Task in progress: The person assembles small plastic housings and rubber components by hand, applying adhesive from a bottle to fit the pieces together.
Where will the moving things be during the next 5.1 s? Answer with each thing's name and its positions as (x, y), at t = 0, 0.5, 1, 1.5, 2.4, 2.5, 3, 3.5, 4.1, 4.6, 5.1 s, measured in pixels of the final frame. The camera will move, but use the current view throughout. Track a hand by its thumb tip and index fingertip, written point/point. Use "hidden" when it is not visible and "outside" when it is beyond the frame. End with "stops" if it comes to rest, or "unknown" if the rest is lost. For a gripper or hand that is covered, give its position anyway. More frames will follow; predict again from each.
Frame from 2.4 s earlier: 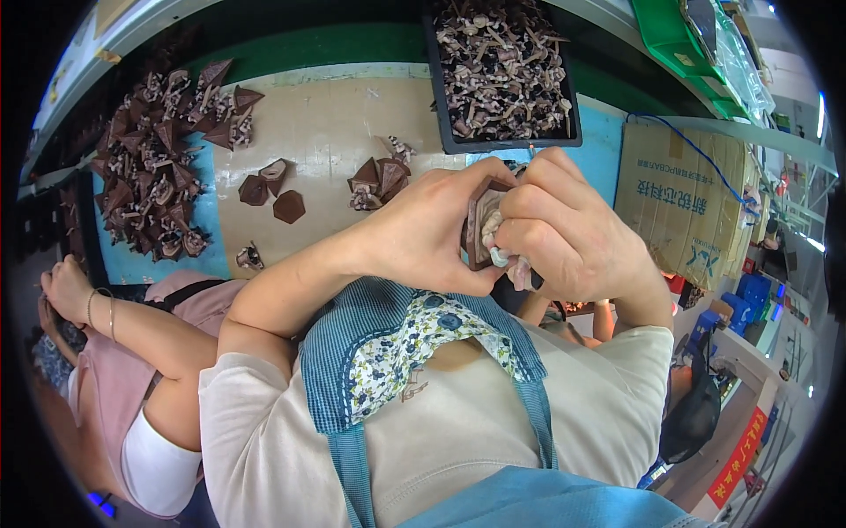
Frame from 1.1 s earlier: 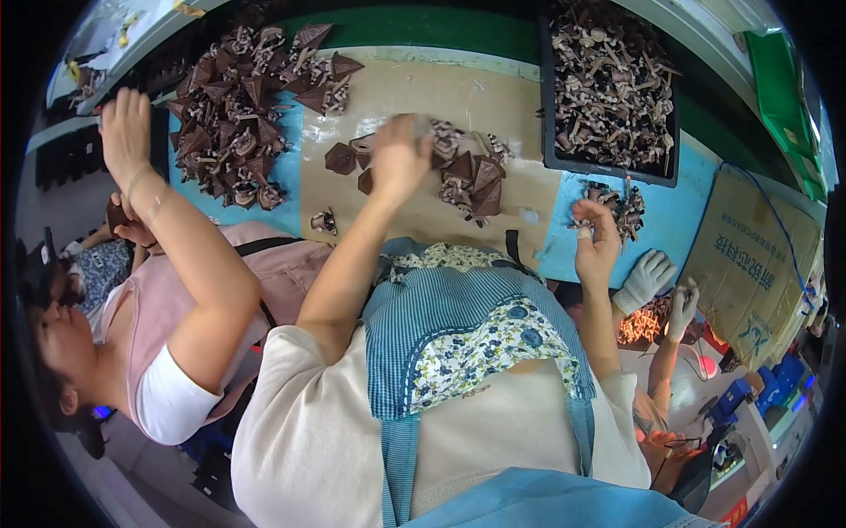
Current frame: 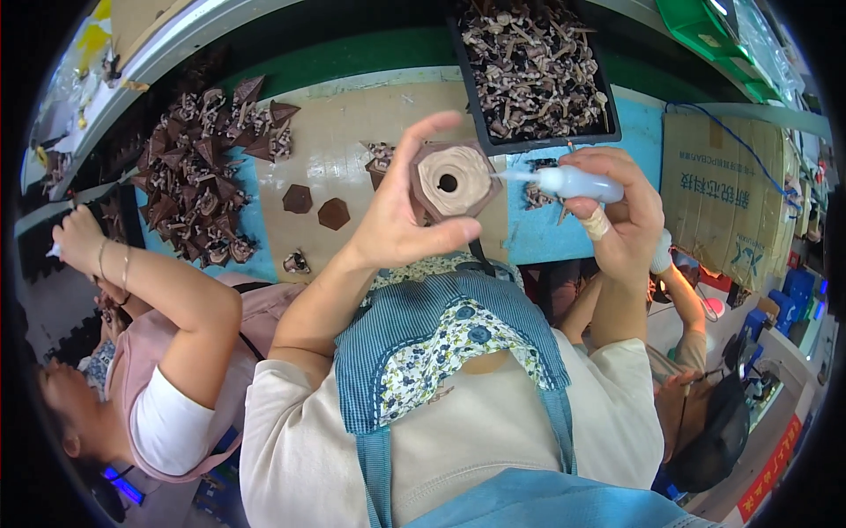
brown pyramid base: (452, 181) (441, 207) (441, 201) (448, 125) (355, 34) (358, 38) (279, 142) (247, 133) (445, 137) (468, 189) (475, 209)
small figurine: hidden hidden hidden hidden hidden hidden (518, 119) (518, 145) (530, 171) (535, 194) (508, 223)
small glue bottle: (575, 183) (531, 220) (559, 206) (480, 208) stops
left hand: (476, 227)/(457, 127) (491, 258)/(484, 163) (485, 254)/(470, 164) (438, 181)/(426, 104) (464, 90)/(378, 85) (466, 90)/(376, 79) (482, 81)/(325, 131) (456, 113)/(300, 67) (503, 176)/(467, 123) (504, 242)/(494, 149) (506, 254)/(507, 170)
right hand: (564, 200)/(580, 161) (538, 241)/(547, 204) (548, 225)/(567, 193) (486, 216)/(477, 200) (508, 90)/(507, 69) (510, 91)/(519, 75) (534, 124)/(527, 111) (542, 145)/(524, 125) (499, 184)/(519, 153) (518, 212)/(527, 178) (516, 236)/(504, 213)

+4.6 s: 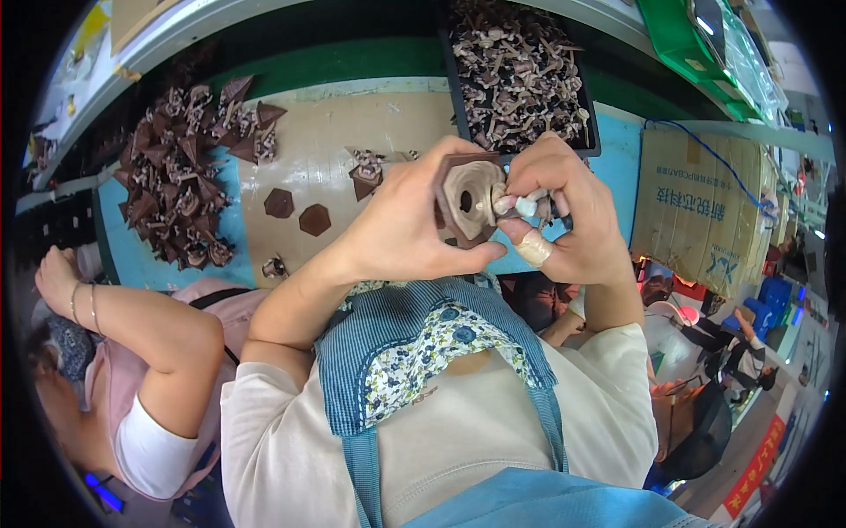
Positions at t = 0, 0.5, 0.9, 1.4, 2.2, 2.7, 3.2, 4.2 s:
brown pyramid base: (469, 199) (475, 219) (466, 207) (376, 122) (366, 130) stops
small figurine: (526, 206) (500, 233) (493, 193) (394, 115) (390, 128) (390, 128) (390, 128) hidden
brown pyramid base: (278, 203) (278, 203) (278, 203) (278, 203) (330, 157) (423, 173) (440, 208) (426, 134)
small glue bottle: (458, 216) (458, 216) (458, 216) (458, 216) (475, 209) (554, 186) (521, 220) (460, 218)
left hand: (493, 251)/(486, 162) (495, 263)/(498, 182) (486, 261)/(496, 178) (392, 141)/(370, 104) (300, 158)/(332, 150) (382, 133)/(439, 147) (469, 271)/(470, 179) (424, 180)/(413, 104)
right hand: (508, 223)/(519, 191) (505, 245)/(497, 223) (505, 224)/(491, 184) (510, 206)/(498, 178) (471, 220)/(470, 205) (542, 199)/(551, 167) (525, 233)/(530, 200) (468, 227)/(459, 211)

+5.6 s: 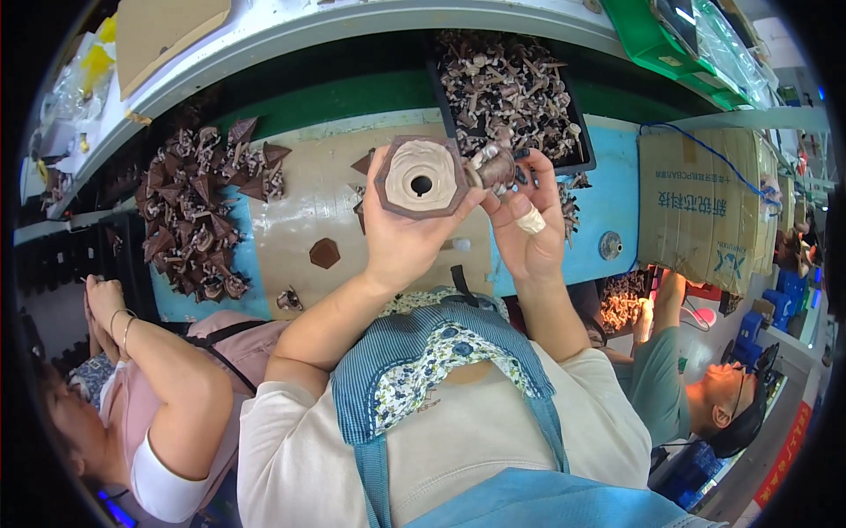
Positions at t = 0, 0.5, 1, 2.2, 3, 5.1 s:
brown pyramid base: (422, 177) (411, 201) (414, 193) (404, 197) (467, 258) hidden
small figurine: (496, 169) (483, 209) (485, 203) (499, 206) (485, 275) hidden
bunch of assembled figurines on bases: (418, 249) (418, 249) (418, 249) (418, 249) (418, 249) (396, 220)
left hand: (480, 203)/(435, 157) (463, 224)/(433, 185) (468, 219)/(434, 175) (468, 258)/(423, 178) (490, 297)/(482, 214) (341, 275)/(313, 250)
right hand: (526, 197)/(527, 149) (471, 228)/(482, 191) (477, 217)/(477, 186) (485, 230)/(496, 188) (502, 285)/(488, 263) (406, 245)/(424, 173)

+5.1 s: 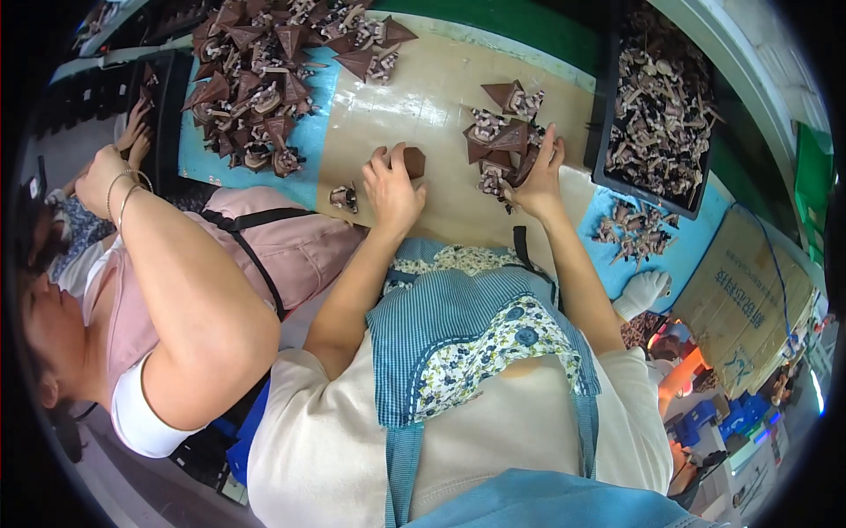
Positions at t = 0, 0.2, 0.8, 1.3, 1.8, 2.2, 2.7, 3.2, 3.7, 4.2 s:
brown pyramid base: (478, 148) (448, 132) hidden hidden hidden hidden hidden hidden hidden hidden
small figurine: (485, 125) (446, 108) hidden hidden hidden hidden hidden hidden hidden hidden
brown pyramid base: (501, 95) (501, 95) (439, 48) (397, 55) hidden hidden hidden hidden hidden hidden
small figurine: (526, 102) (526, 102) (425, 63) (371, 81) hidden hidden hidden hidden hidden hidden
brown pyramid base: (411, 162) (414, 171) (415, 155) (391, 136) (447, 156) (442, 147) (592, 231) (634, 231) (637, 258) (637, 276)
small glue bottle: hidden hidden hidden hidden hidden (544, 208) (548, 212) (650, 227) (686, 293) (680, 325)
bunch of assembled figurines on bases: (509, 158) (475, 129) (344, 120) stops
left hand: (419, 186)/(402, 148) (417, 191)/(405, 164) (422, 161)/(414, 141) (418, 138)/(402, 122) (451, 149)/(440, 141) (456, 154)/(435, 142) (564, 255)/(576, 189) (590, 230)/(596, 157) (606, 286)/(611, 189) (606, 301)/(620, 210)
right hand: (502, 187)/(558, 128) (486, 164)/(511, 89) (452, 84)/(463, 38) (449, 94)/(439, 50) (515, 245)/(512, 224) (533, 250)/(533, 247) (543, 221)/(551, 203) (638, 232)/(656, 203) (658, 287)/(688, 271) (654, 308)/(676, 298)

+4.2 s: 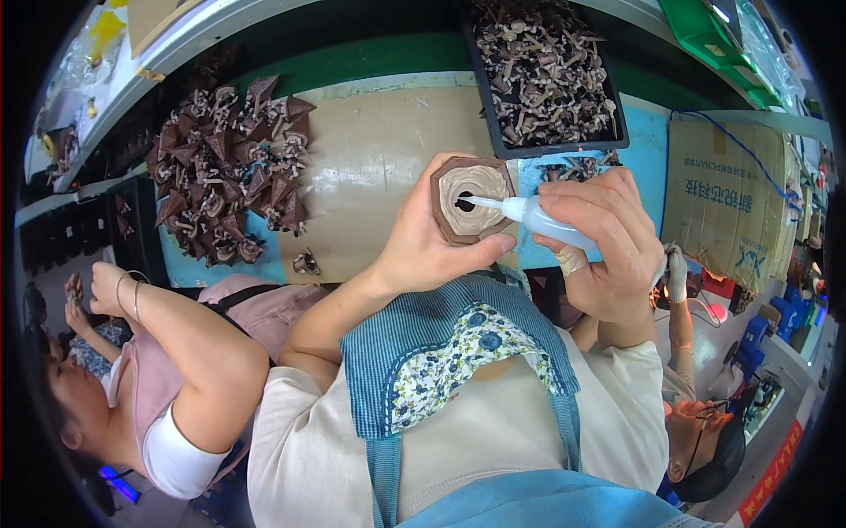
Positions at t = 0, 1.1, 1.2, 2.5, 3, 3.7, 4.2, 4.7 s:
brown pyramid base: (472, 201) (444, 147) (442, 138) (444, 82) (441, 123) (473, 165) (502, 206) (498, 217)
small figurine: hidden hidden hidden (553, 121) (553, 153) (570, 179) (523, 217) (523, 219)
small glue bottle: (549, 220) (488, 211) stops
left hand: (507, 249)/(482, 164) (463, 191)/(439, 117) (455, 174)/(434, 108) (515, 72)/(393, 95) (479, 179)/(432, 85) (519, 231)/(493, 138) (519, 246)/(517, 161) (520, 271)/(529, 191)
right hand: (555, 231)/(552, 204) (496, 220)/(487, 202) (512, 208)/(500, 189) (577, 111)/(559, 104) (572, 166)/(554, 133) (558, 201)/(568, 165) (536, 233)/(531, 207) (525, 240)/(521, 206)

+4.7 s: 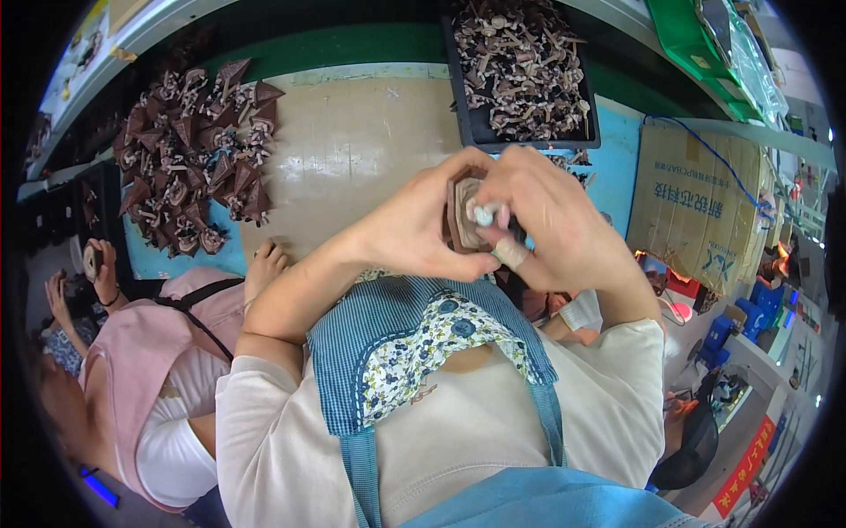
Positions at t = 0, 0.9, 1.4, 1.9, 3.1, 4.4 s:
black tray of figurines: (520, 73) (520, 73) (488, 56) (481, 51) (389, 41) (438, 55)
left hand: (488, 270)/(499, 188) (374, 148)/(382, 146) (473, 105)/(454, 100) (486, 64)/(463, 48) (373, 91)/(368, 96) (357, 122)/(364, 126)
right hand: (494, 238)/(492, 205) (472, 201)/(469, 183) (519, 161)/(516, 158) (528, 157)/(530, 153) (548, 100)/(551, 78) (518, 109)/(540, 94)

